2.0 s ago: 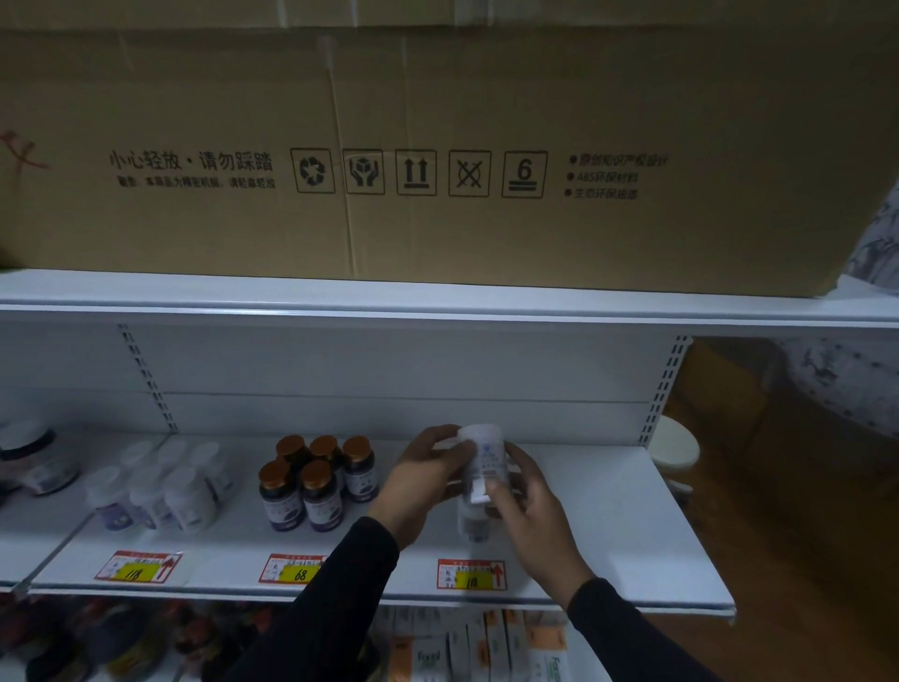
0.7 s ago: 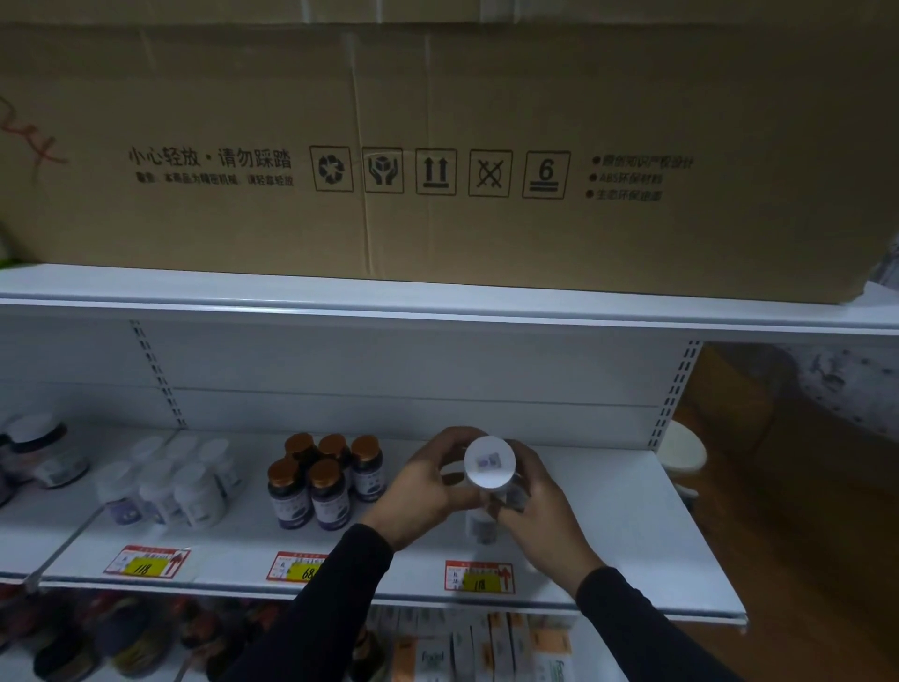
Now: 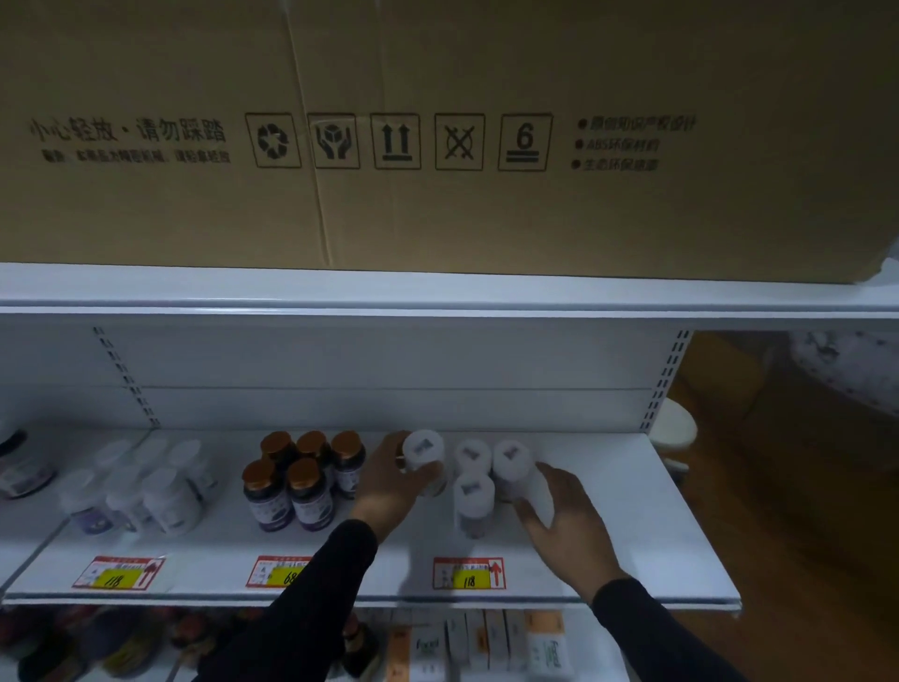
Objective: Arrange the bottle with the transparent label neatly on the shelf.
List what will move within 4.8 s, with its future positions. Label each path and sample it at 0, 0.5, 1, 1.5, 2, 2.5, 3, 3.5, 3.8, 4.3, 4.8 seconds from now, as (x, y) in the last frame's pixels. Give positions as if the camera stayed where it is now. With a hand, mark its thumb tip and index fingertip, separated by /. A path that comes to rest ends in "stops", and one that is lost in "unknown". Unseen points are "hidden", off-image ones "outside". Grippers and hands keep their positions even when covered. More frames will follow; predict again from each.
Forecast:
white bottle with transparent label: (426, 460) (435, 468) (436, 478) (438, 487) stops
white bottle with transparent label: (472, 460) (472, 460) (475, 449) (479, 438) (473, 444) (480, 457) (477, 459) (476, 456) (483, 454) stops
left hand: (438, 466)/(421, 442) (449, 481)/(428, 450) (488, 449)/(467, 422) (479, 419)/(459, 411) (473, 402)/(468, 420) (465, 429)/(473, 431) (460, 425)/(469, 425) (462, 423)/(467, 421) (462, 420)/(468, 416) (463, 411)/(462, 414) (466, 419)/(465, 415)
right hand: (517, 500)/(532, 463) (517, 535)/(538, 523) (516, 524)/(535, 524) (518, 532)/(535, 526) (481, 480)/(503, 443) (483, 480)/(485, 455) (478, 482)/(482, 447) (476, 482)/(484, 441) (478, 480)/(485, 446) (470, 492)/(488, 447) (489, 476)/(488, 441)

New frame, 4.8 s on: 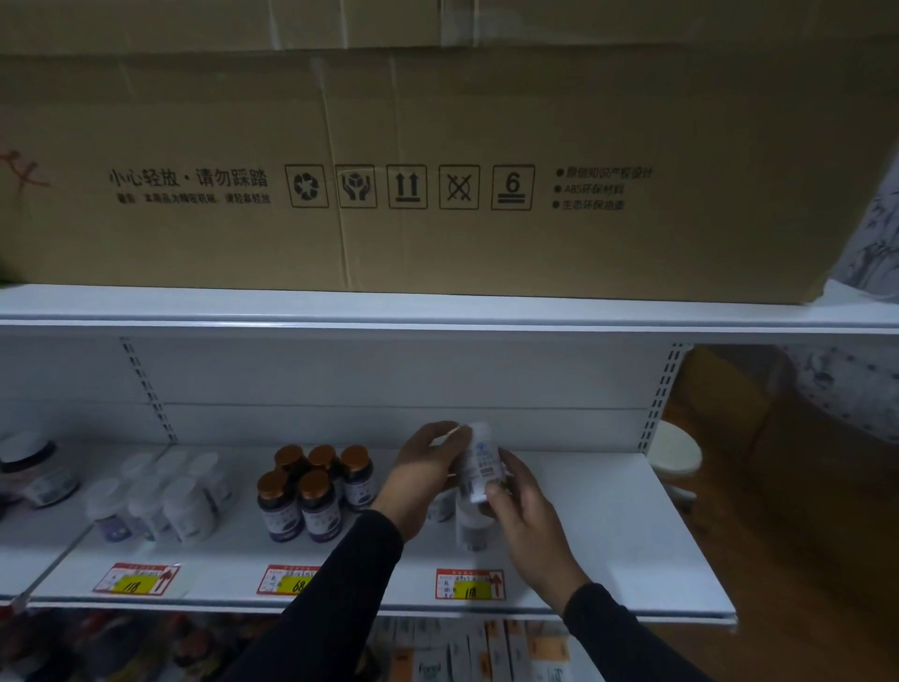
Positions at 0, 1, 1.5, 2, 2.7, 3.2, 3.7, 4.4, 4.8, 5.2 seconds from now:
white bottle with transparent label: (482, 461) (492, 464) (489, 459) (476, 440) (476, 472) hidden hidden (473, 473) stops
white bottle with transparent label: (511, 487) (511, 487) (511, 487) (511, 487) (511, 487) (513, 487) (519, 468) (503, 461) (493, 465) (485, 465)
left hand: (466, 430)/(466, 427) (500, 490)/(488, 434) (501, 468)/(490, 421) (488, 450)/(480, 416) (491, 474)/(480, 455) (525, 488)/(502, 472) (523, 450)/(512, 432) (493, 432)/(493, 420) (495, 430)/(481, 418) (486, 425)/(472, 413)
right hand: (488, 484)/(488, 451) (474, 499)/(491, 446) (479, 492)/(496, 447) (525, 504)/(546, 466) (533, 537)/(551, 540) (533, 542)/(548, 551) (546, 514)/(551, 491) (506, 489)/(510, 465) (480, 499)/(501, 456) (477, 495)/(503, 449)

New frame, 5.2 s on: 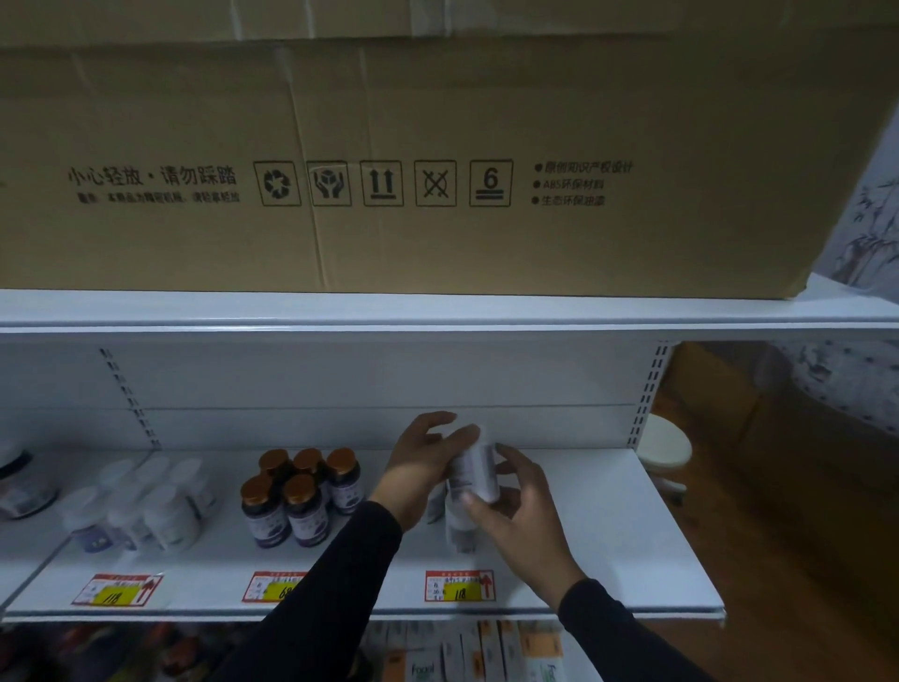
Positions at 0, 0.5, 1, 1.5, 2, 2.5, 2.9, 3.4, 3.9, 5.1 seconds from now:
white bottle with transparent label: (473, 465) (475, 461) (474, 460) (481, 452) (484, 461) (496, 455) (505, 464) (519, 463) (508, 480) (499, 484)
left hand: (473, 425)/(458, 413) (468, 419)/(460, 415) (472, 415)/(458, 409) (475, 425)/(471, 414) (470, 417)/(480, 453) (504, 480)/(496, 427) (518, 476)/(506, 419) (476, 461)/(461, 426) (412, 551)/(388, 545) (414, 552)/(390, 536)
right hand: (464, 497)/(490, 449) (461, 493)/(481, 451) (458, 496)/(484, 445) (492, 471)/(492, 442) (471, 492)/(482, 449) (477, 497)/(502, 438) (491, 495)/(509, 450) (498, 480)/(517, 451) (488, 493)/(501, 473) (481, 495)/(495, 474)

